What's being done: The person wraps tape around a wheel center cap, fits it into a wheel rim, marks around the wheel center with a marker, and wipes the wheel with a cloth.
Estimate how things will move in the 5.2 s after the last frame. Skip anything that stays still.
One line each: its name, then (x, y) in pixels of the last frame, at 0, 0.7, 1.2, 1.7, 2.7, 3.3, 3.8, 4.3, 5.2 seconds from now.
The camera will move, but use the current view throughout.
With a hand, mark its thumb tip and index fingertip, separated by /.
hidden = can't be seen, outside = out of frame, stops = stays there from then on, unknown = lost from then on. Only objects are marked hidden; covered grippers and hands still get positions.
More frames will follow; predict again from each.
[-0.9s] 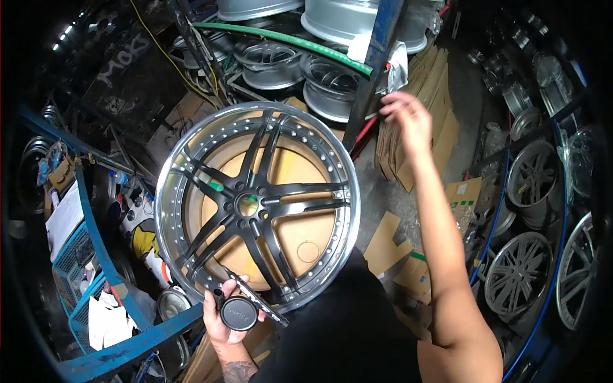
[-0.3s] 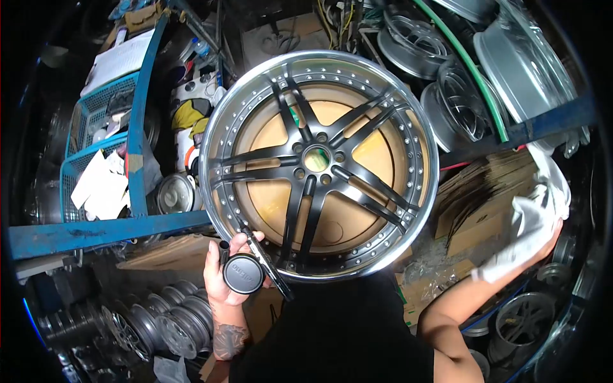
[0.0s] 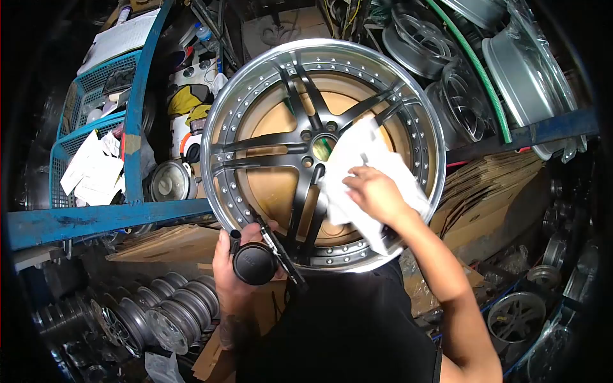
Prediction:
white cloth: (369, 177) (357, 172) (307, 195) (305, 189) (328, 174) (316, 189) (355, 186) (334, 159) (340, 168)
round black wheel center cap: (255, 264) (231, 259) (228, 253) (237, 247) (239, 235) (241, 238) (254, 232) (260, 230) (264, 219)
black marker pen: (280, 252) (253, 246) (253, 244) (262, 236) (261, 228) (264, 228) (280, 218) (285, 216) (288, 200)
left hand: (212, 231)/(251, 223) (198, 228)/(231, 223) (193, 225)/(224, 216) (204, 210)/(237, 205) (209, 198)/(241, 190) (213, 201)/(243, 196) (229, 197)/(264, 190) (237, 194)/(272, 189) (244, 187)/(281, 183)
right hand: (350, 193)/(349, 179) (341, 194)/(335, 182) (291, 194)/(294, 182) (287, 216)/(285, 190) (337, 197)/(341, 173) (328, 198)/(325, 176) (384, 167)/(383, 154) (341, 155)/(338, 138) (362, 161)/(364, 157)

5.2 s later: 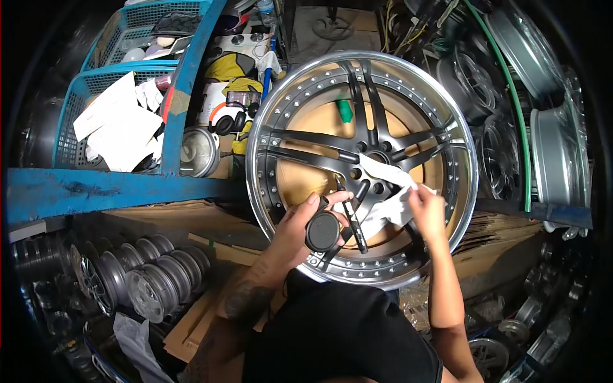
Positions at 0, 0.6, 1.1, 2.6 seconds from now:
white cloth: (391, 193) (379, 246) (389, 227) (299, 176)
round black wheel center cap: (323, 231) (326, 250) (295, 255) (255, 243)
black marker pen: (352, 218) (356, 222) (344, 229) hidden
left hand: (313, 194)/(346, 198) (323, 216)/(352, 216) (307, 223)/(326, 232) (242, 213)/(267, 196)
right hand: (412, 194)/(412, 188) (359, 251)/(363, 230) (388, 238)/(367, 216) (321, 188)/(323, 170)

